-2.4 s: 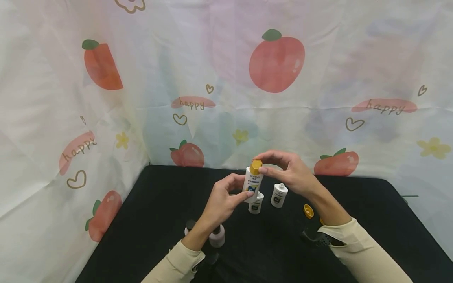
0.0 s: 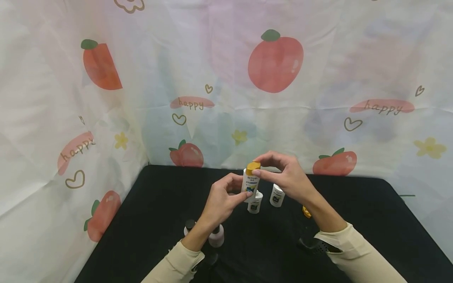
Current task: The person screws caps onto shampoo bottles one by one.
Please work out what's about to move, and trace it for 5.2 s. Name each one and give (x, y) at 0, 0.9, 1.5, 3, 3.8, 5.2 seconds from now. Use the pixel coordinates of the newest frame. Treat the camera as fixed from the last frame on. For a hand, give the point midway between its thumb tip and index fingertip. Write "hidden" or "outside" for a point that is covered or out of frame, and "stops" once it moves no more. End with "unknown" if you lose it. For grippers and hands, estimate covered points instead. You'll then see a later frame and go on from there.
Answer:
white shampoo bottle: (250, 186) (250, 184) (250, 184) (253, 186) (252, 188) (247, 208)
gold bottle cap: (253, 168) (253, 167) (253, 167) (255, 168) (254, 170) (248, 191)
left hand: (257, 186) (258, 186) (258, 186) (260, 187) (260, 189) (256, 196)
right hand: (263, 169) (262, 169) (262, 169) (261, 168) (260, 171) (255, 190)

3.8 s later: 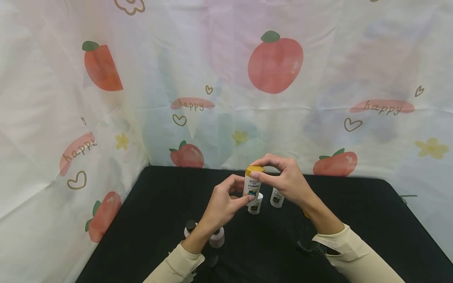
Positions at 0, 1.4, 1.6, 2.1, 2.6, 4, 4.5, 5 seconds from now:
white shampoo bottle: (252, 188) (247, 208) (246, 210) (243, 220) (240, 227) (239, 235) stops
gold bottle cap: (254, 171) (248, 191) (247, 193) (244, 203) (241, 211) (240, 221) stops
left hand: (260, 189) (257, 196) (255, 199) (253, 208) (250, 215) (247, 226) (248, 227) (249, 213)
right hand: (260, 172) (255, 191) (254, 193) (251, 202) (249, 210) (247, 220) (249, 221) (263, 215)

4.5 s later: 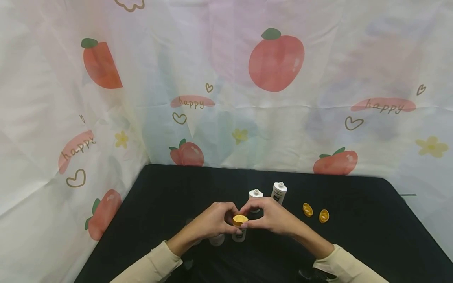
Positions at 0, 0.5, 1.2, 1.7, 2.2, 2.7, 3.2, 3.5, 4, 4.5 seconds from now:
white shampoo bottle: (255, 198) (255, 198) (255, 198) (255, 198) (255, 198) (255, 198) (257, 199) (257, 199) (255, 194) (248, 186)
gold bottle cap: (308, 210) (308, 210) (308, 210) (308, 210) (308, 210) (307, 208) (307, 206) (305, 206) (301, 195) (299, 186)
left hand: (248, 226) (249, 212) (251, 191) (255, 188) (258, 189) (260, 193) (264, 198) (264, 198) (262, 191) (253, 184)
right hand: (249, 219) (263, 214) (288, 201) (298, 200) (304, 201) (312, 206) (313, 210) (312, 210) (309, 198) (305, 188)

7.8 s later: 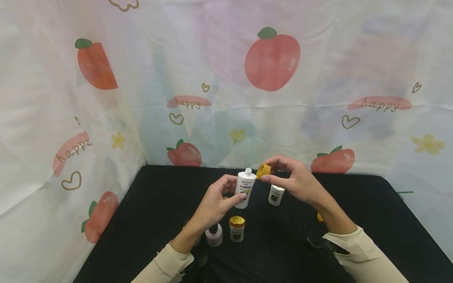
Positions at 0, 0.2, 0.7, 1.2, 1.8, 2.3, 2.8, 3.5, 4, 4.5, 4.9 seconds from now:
gold bottle cap: (263, 171) (263, 170) (255, 167) (254, 169) (254, 170) (254, 172) (254, 173) (255, 174) (256, 173) stops

